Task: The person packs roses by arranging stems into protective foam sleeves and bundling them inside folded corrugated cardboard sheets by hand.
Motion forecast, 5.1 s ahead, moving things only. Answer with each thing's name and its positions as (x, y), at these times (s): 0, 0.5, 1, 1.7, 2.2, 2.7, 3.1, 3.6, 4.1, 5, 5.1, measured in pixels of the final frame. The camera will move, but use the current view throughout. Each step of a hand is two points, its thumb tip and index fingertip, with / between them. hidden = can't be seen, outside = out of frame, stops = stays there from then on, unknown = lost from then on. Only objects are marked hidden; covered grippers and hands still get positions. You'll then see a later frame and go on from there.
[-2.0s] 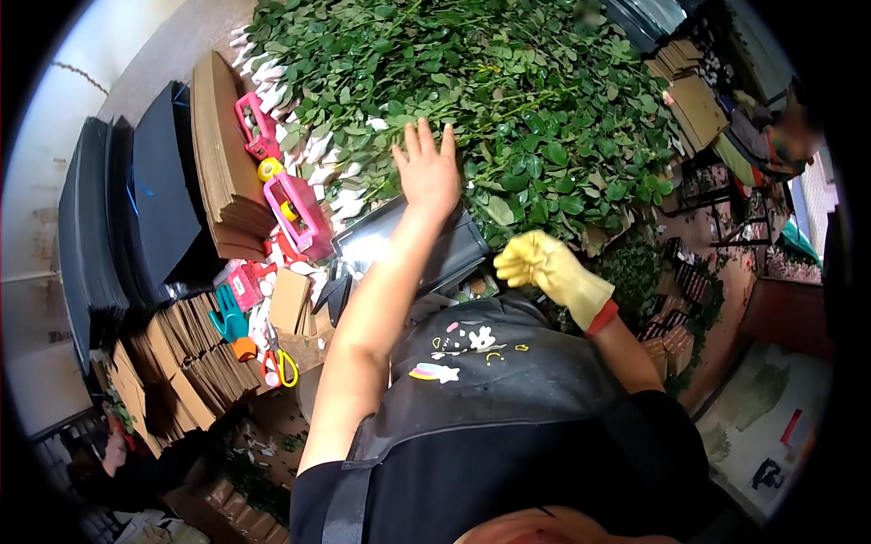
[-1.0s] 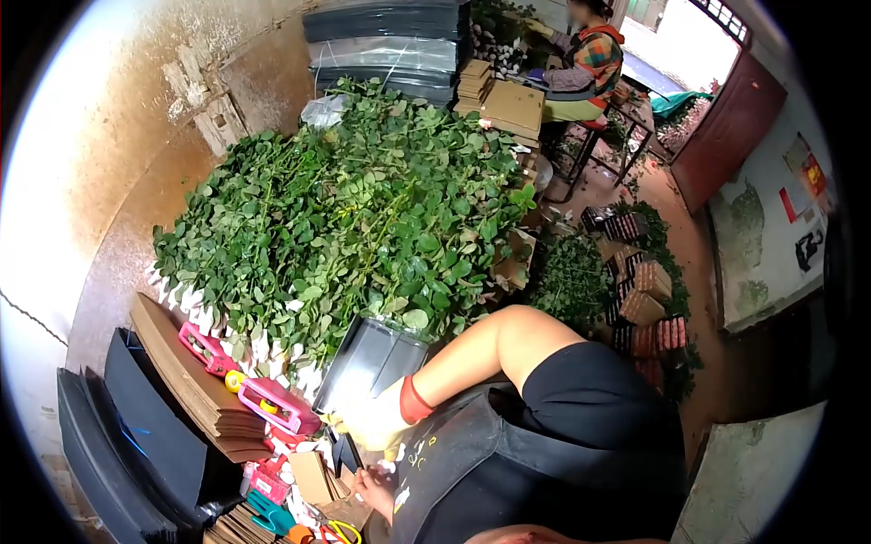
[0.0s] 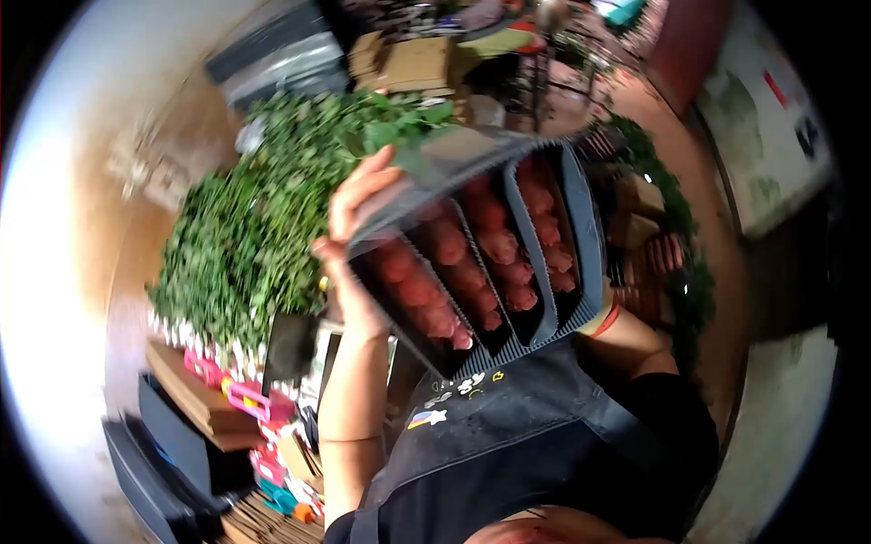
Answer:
rose bundle wrapped in black sheet: (470, 245) (645, 218) (684, 320) (678, 331) hidden hidden hidden hidden hidden hidden hidden
black corrugated sheet: (133, 476) (133, 476) (133, 476) (133, 476) (133, 476) (133, 476) (133, 476) (147, 502) (141, 501) (126, 491) (115, 485)
left hand: (318, 246)/(380, 169) (517, 149)/(576, 198) (461, 267)/(455, 278) (468, 300)/(466, 303) (438, 261)/(415, 246) (301, 411)/(293, 398) (185, 527)/(165, 532) (177, 532)/(162, 526) (176, 527)/(158, 525) (133, 518)/(124, 513) (118, 488)/(100, 480)
right hand: (519, 220)/(473, 209) (667, 240)/(648, 217) (699, 345)/(697, 342) (685, 347)/(685, 352) (440, 200)/(402, 213) (256, 389)/(261, 390) (297, 404)/(289, 400) (302, 406)/(293, 405) (303, 405)/(295, 402) (302, 402)/(294, 399) (275, 406)/(257, 393)

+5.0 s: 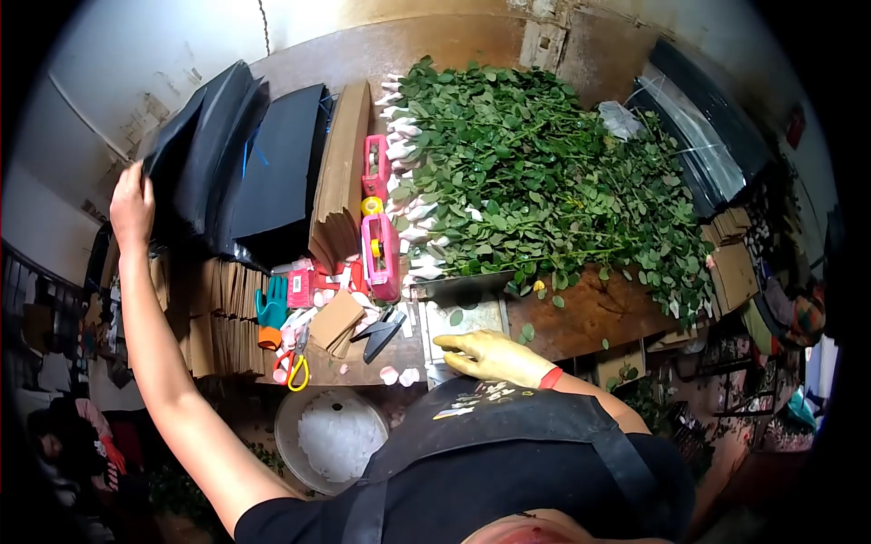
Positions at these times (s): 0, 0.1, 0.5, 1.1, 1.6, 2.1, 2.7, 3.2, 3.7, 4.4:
black corrugated sheet: (174, 133) (173, 124) (462, 215) (493, 282) (477, 340) (476, 330) (483, 315) (481, 320) (479, 289) (488, 298)
small brown cardboard piece: (335, 318) (335, 318) (335, 318) (335, 318) (335, 318) (335, 318) (335, 318) (335, 318) (324, 328) (448, 326)
left hand: (142, 174)/(140, 158) (171, 155)/(162, 123) (455, 263)/(385, 246) (490, 314)/(529, 361) (464, 340)/(457, 321) (466, 347)/(462, 303) (466, 347)/(462, 303) (465, 348)/(462, 304) (458, 330)/(464, 303) (457, 334)/(465, 315)
right hand: (450, 362)/(439, 339) (442, 348)/(438, 309) (588, 253)/(581, 216) (596, 216)/(584, 197) (483, 273)/(486, 272) (466, 288)/(464, 273) (459, 347)/(449, 325) (461, 363)/(449, 336) (333, 321)/(317, 308) (454, 329)/(460, 333)

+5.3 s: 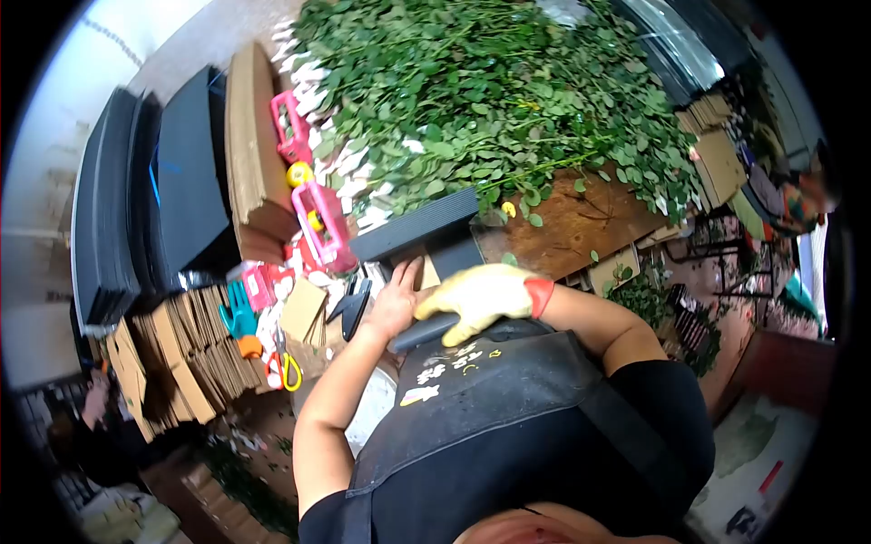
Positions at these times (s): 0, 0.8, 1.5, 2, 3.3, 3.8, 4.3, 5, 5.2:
black corrugated sheet: (452, 258) (438, 247) stops
leafy rose stem: hidden (396, 78) (384, 54) (403, 154) hidden hidden hidden hidden hidden
leafy rose stem: hidden hidden hidden hidden (506, 253) (516, 273) stops
leafy rose stem: hidden hidden hidden hidden hidden (432, 139) (404, 130) (456, 227) (498, 253)
left hand: (423, 304)/(433, 285) (425, 299)/(440, 283) (433, 298)/(431, 280) (420, 304)/(439, 281) (436, 315)/(414, 267) (434, 309)/(436, 287) (433, 310)/(432, 295) (435, 304)/(428, 272) (431, 307)/(407, 259)
right hand: (448, 332)/(432, 317) (453, 102)/(445, 94) (398, 52)/(404, 48) (429, 110)/(424, 98) (556, 234)/(549, 235) (461, 140)/(455, 134) (432, 105)/(428, 106) (501, 203)/(490, 203) (529, 245)/(520, 246)

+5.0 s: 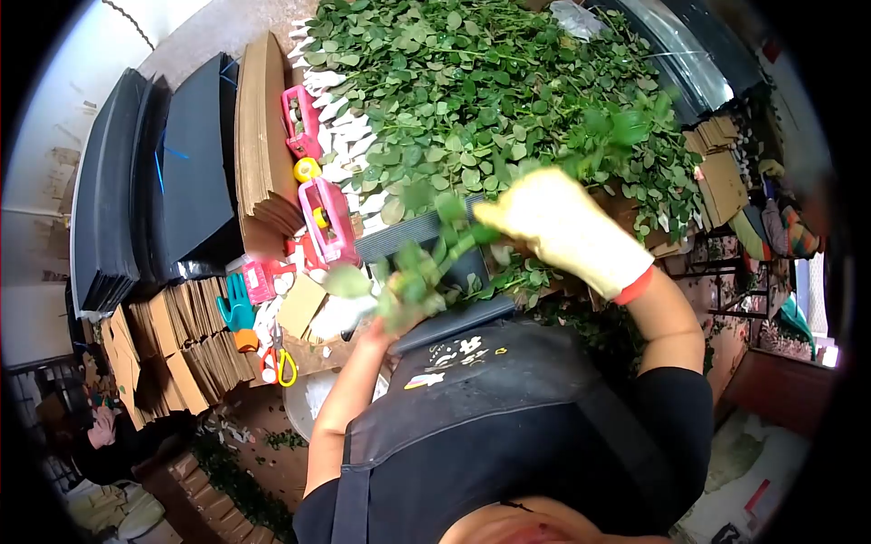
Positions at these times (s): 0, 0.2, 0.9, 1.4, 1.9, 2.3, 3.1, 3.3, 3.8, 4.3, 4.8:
leafy rose stem: (465, 234) (502, 261) (509, 271) hidden hidden hidden hidden hidden hidden hidden hidden
leafy rose stem: hidden hidden (457, 112) (504, 254) (498, 266) hidden hidden hidden hidden hidden hidden
leafy rose stem: hidden hidden hidden hidden (456, 144) (513, 234) (496, 263) (496, 263) hidden hidden hidden
leafy rose stem: hidden hidden hidden hidden hidden hidden hidden hidden (425, 69) (459, 165) (447, 184)
left hand: (436, 308)/(431, 276) (432, 311)/(411, 262) (426, 296)/(430, 279) (426, 295)/(412, 264) (418, 292)/(419, 270) (414, 291)/(404, 262) (417, 288)/(403, 261) (420, 287)/(406, 261) (422, 289)/(409, 277) stops
right hand: (512, 213)/(500, 212) (533, 255)/(524, 256) (485, 102)/(477, 93) (534, 249)/(521, 243) (485, 137)/(475, 134) (569, 206)/(546, 195) (508, 202)/(511, 195) (488, 150)/(490, 144) (448, 63)/(445, 57) (534, 130)/(512, 111) (424, 75)/(422, 72)

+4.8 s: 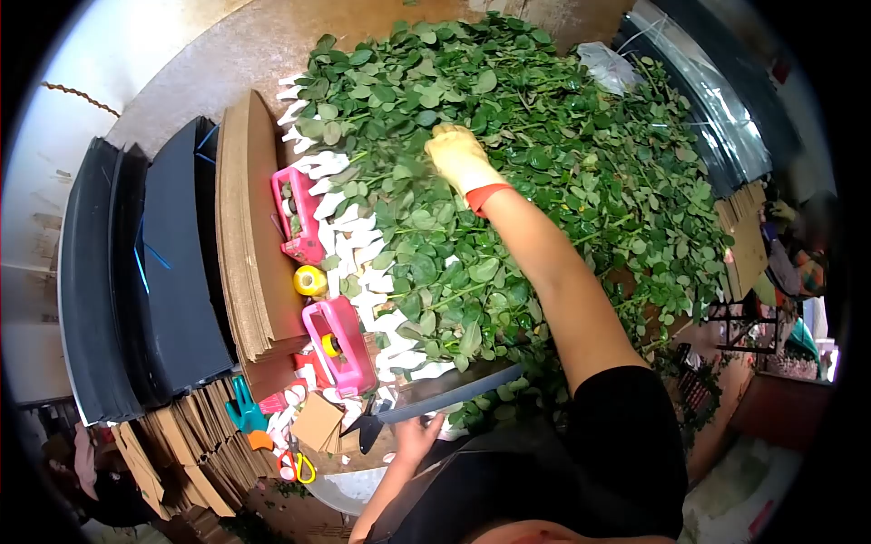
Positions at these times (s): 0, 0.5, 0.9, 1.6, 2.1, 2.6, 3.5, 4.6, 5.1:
leafy rose stem: (415, 152) (441, 298) (523, 366) (463, 391) (468, 384) (467, 385) hidden hidden hidden
white foam sleeve: hidden (317, 390) (427, 386) (437, 389) (426, 399) (403, 409) (405, 447) (421, 458) (409, 458)
left hand: (443, 415)/(433, 399) (441, 411)/(426, 394) (440, 409)/(427, 390) (445, 407)/(427, 395) (425, 407)/(422, 407) (392, 407)/(389, 407) (402, 422)/(396, 423) (424, 429)/(414, 431) (384, 431)/(391, 440)
right hand: (443, 157)/(440, 151) (470, 294)/(455, 291) (554, 354)/(548, 346) (459, 393)/(469, 381) (460, 385)/(465, 373) (462, 384)/(460, 371) (463, 412)/(470, 390) (472, 412)/(460, 379) (472, 406)/(465, 380)

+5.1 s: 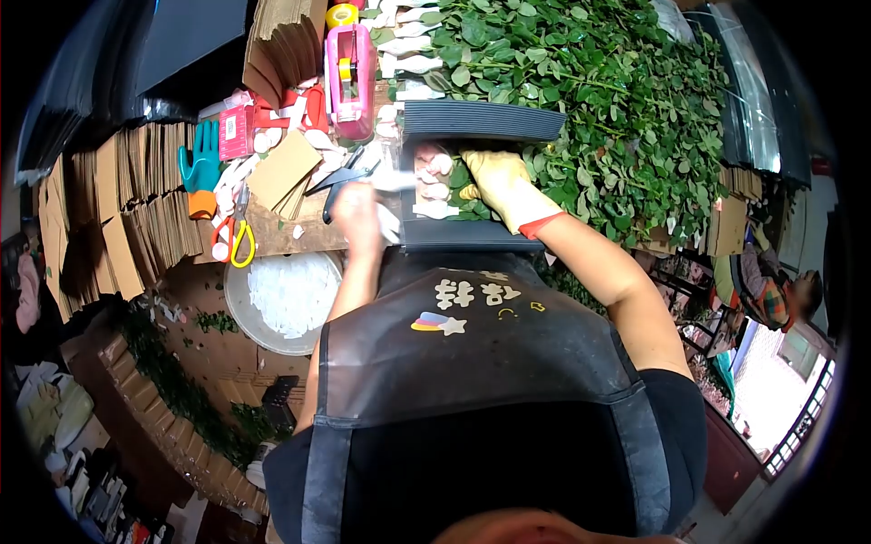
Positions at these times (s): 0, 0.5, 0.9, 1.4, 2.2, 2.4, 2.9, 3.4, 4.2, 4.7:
white foam sleeve: (386, 224) (381, 244) (390, 252) (255, 348) hidden hidden hidden hidden hidden hidden
left hand: (369, 181)/(373, 195) (422, 219)/(407, 208) (428, 213)/(417, 220) (284, 312)/(269, 318) (435, 217)/(410, 163) (439, 200)/(415, 160) (440, 195)/(424, 163) (440, 186)/(427, 167) (441, 179)/(422, 150) (437, 172)/(420, 157)
right hand: (469, 191)/(470, 158) (471, 218)/(463, 207) (464, 214)/(458, 208) (454, 206)/(458, 206) (449, 190)/(453, 196) (462, 196)/(462, 190) (463, 183)/(465, 176) (458, 170)/(465, 163) (457, 173)/(454, 159) (451, 160)/(459, 156)

